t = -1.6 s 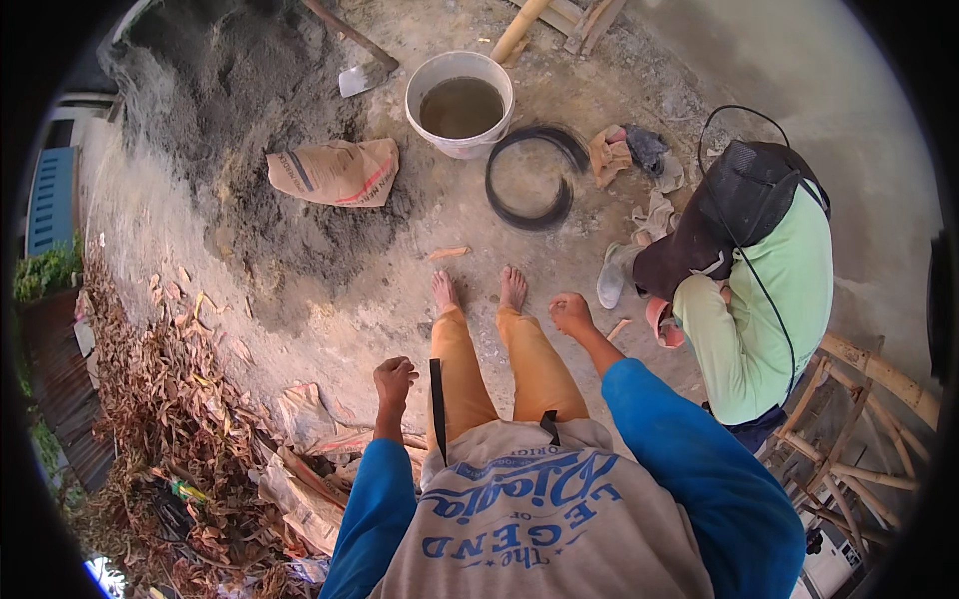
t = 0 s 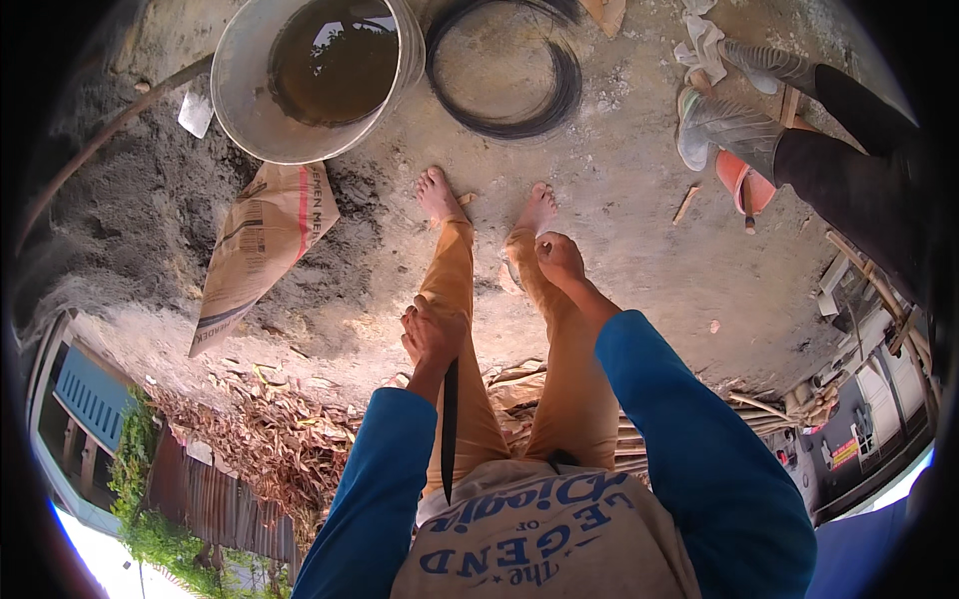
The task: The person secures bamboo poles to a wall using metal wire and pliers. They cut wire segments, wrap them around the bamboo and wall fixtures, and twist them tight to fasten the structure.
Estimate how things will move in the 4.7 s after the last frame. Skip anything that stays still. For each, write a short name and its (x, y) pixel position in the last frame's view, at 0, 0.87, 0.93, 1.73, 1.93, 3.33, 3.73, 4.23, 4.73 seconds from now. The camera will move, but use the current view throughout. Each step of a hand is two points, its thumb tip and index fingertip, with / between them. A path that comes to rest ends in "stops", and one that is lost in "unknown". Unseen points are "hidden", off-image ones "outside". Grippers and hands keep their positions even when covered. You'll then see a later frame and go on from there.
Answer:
thin metal wire strand: hidden hidden hidden hidden hidden hidden (550, 182) (564, 206) (626, 243)
left hand: (457, 314)/(422, 305) (432, 319)/(404, 317) (434, 315)/(407, 314) (439, 319)/(406, 313) (439, 319)/(407, 313) (444, 320)/(414, 315) (456, 322)/(426, 316) (502, 324)/(474, 307) (487, 301)/(469, 285)
right hand: (539, 245)/(537, 245) (457, 123)/(461, 111) (461, 121)/(465, 110) (471, 121)/(474, 120) (472, 121)/(474, 119) (522, 141)/(523, 140) (574, 208)/(570, 205) (586, 226)/(584, 229) (673, 300)/(671, 295)

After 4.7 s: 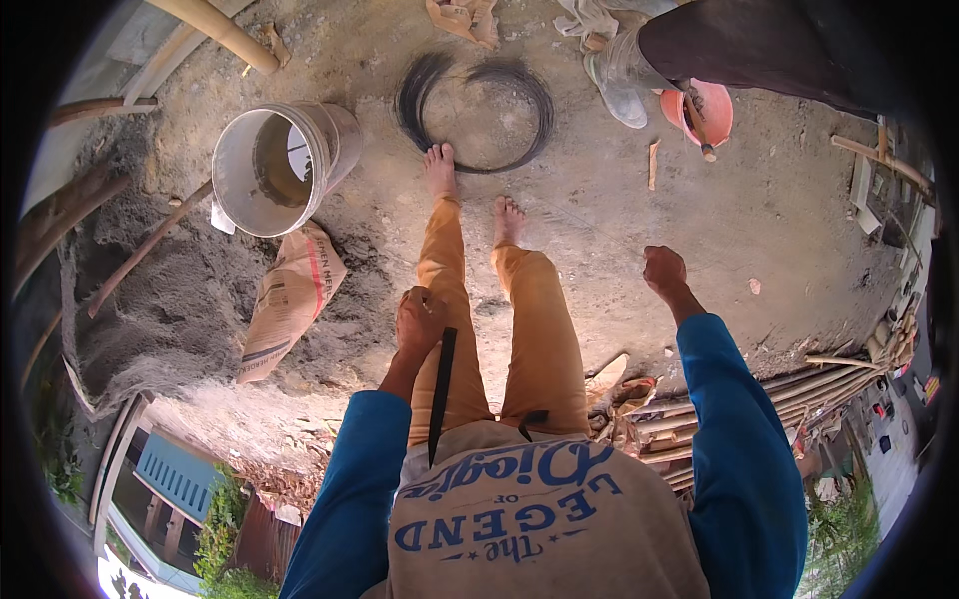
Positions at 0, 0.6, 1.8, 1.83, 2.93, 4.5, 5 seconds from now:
thin metal wire strand: (577, 222) hidden hidden hidden outside (840, 494) (809, 516)
left hand: (444, 304)/(429, 295) (483, 289)/(466, 273) (507, 547)/(502, 515) (496, 551)/(490, 520) outside (795, 558)/(790, 550) (758, 531)/(753, 520)
right hand: (646, 260)/(644, 256) (749, 442)/(750, 439) (813, 512)/(817, 491) (809, 511)/(813, 490) outside (835, 565)/(840, 558) (751, 523)/(744, 516)

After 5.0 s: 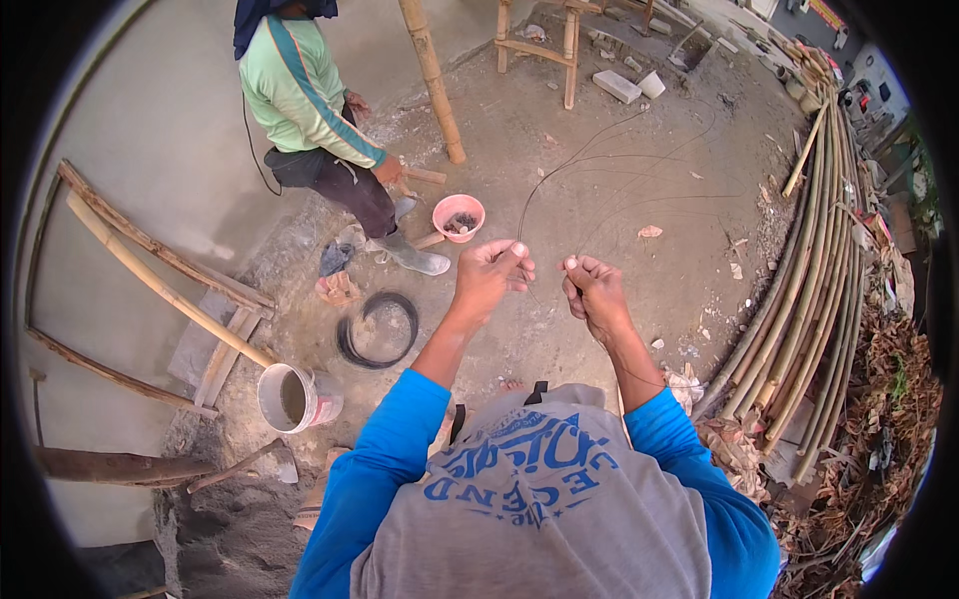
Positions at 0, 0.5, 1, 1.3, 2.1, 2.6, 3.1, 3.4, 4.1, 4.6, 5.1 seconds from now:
thin metal wire strand: (547, 177) (550, 217) (551, 192) (599, 291) (512, 265) (475, 175) (476, 206) (475, 204) (476, 203) (478, 202) (421, 239)
left hand: (523, 247)/(527, 254) (529, 254)/(531, 266) (536, 245)/(539, 250) (518, 246)/(518, 249) (504, 278)/(511, 265) (441, 180)/(441, 166) (440, 168)/(452, 161) (432, 169)/(437, 159) (419, 167)/(433, 162) (424, 164)/(438, 167) (291, 174)/(296, 174)
right hand: (570, 259)/(563, 269) (531, 281)/(532, 289) (538, 280)/(537, 293) (587, 319)/(586, 328) (519, 282)/(512, 268) (504, 182)/(493, 196) (492, 209)/(476, 217) (492, 218)/(474, 214) (493, 212)/(488, 213) (487, 207)/(482, 208) (492, 266)/(481, 265)

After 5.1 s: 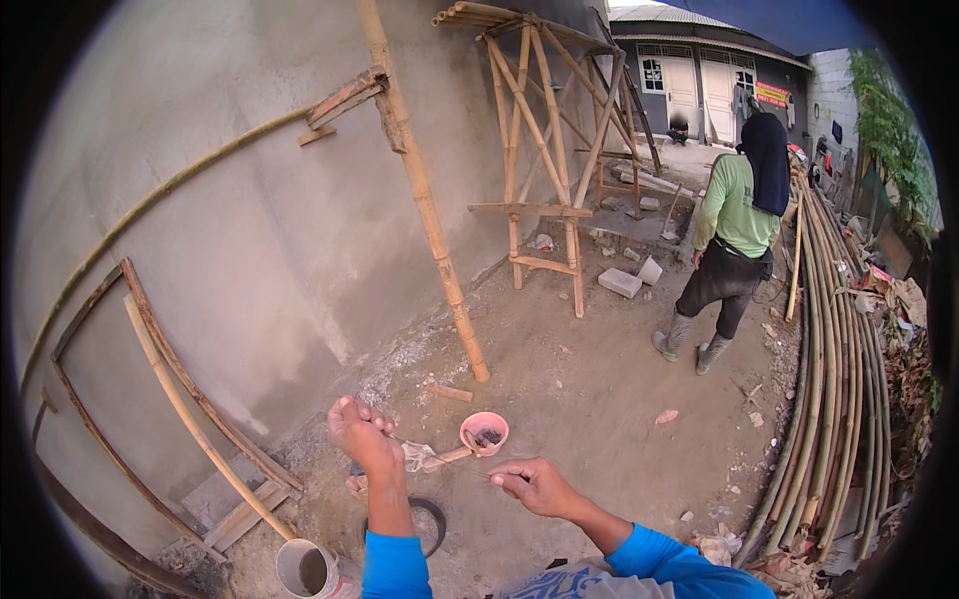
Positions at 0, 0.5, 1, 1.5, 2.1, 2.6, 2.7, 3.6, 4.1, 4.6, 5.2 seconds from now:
thin metal wire strand: (442, 458) (407, 470) (405, 470) (424, 501) (424, 475) (423, 494) (424, 497) (470, 487) (482, 434) (508, 425) (534, 448)
left hand: (346, 399)/(350, 400) (230, 407)/(232, 405) (177, 419)/(183, 426) (147, 436)/(152, 447) (155, 455)/(163, 458) (163, 482)/(169, 476) (163, 481)/(168, 477) (184, 488)/(177, 489) (221, 415)/(226, 414) (338, 393)/(343, 393) (483, 381)/(488, 378)
right hand: (497, 478)/(489, 477) (540, 486)/(537, 486) (578, 485)/(573, 488) (596, 485)/(591, 488) (610, 472)/(605, 477) (627, 459)/(624, 464) (630, 457)/(628, 462) (662, 419)/(663, 424) (642, 388)/(640, 393) (609, 369)/(608, 372) (495, 370)/(491, 370)

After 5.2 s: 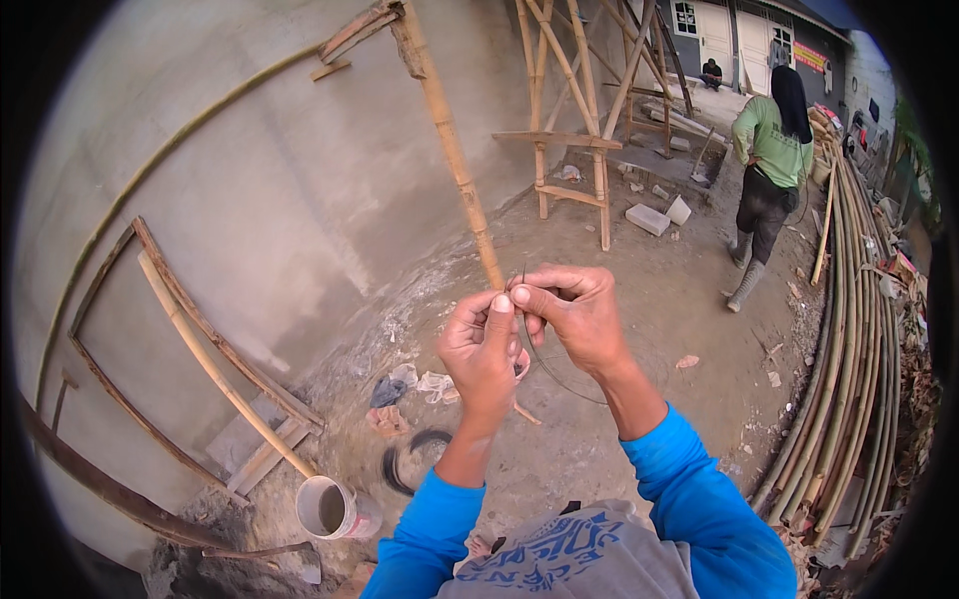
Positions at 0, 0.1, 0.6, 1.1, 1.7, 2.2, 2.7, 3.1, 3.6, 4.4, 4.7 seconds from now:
thin metal wire strand: (557, 379) (554, 387) (551, 408) (533, 422) (491, 404) (495, 351) (486, 313) (490, 325) (489, 354) hidden hidden
left hand: (505, 300)/(510, 298) (502, 298)/(508, 295) (501, 287)/(507, 289) (356, 267)/(367, 267) (366, 332)/(372, 332) (383, 364)/(385, 360) (365, 323)/(371, 320) (367, 362)/(374, 358) (431, 369)/(435, 373) (576, 384)/(577, 385) (575, 383)/(577, 385)
right hand: (518, 289)/(514, 289) (514, 290)/(509, 289) (512, 295)/(507, 279) (611, 339)/(596, 351) (575, 402)/(577, 402) (553, 311)/(559, 309) (563, 294)/(563, 296) (551, 297)/(548, 301) (559, 347)/(558, 351) (515, 382)/(516, 382) (514, 371)/(517, 372)

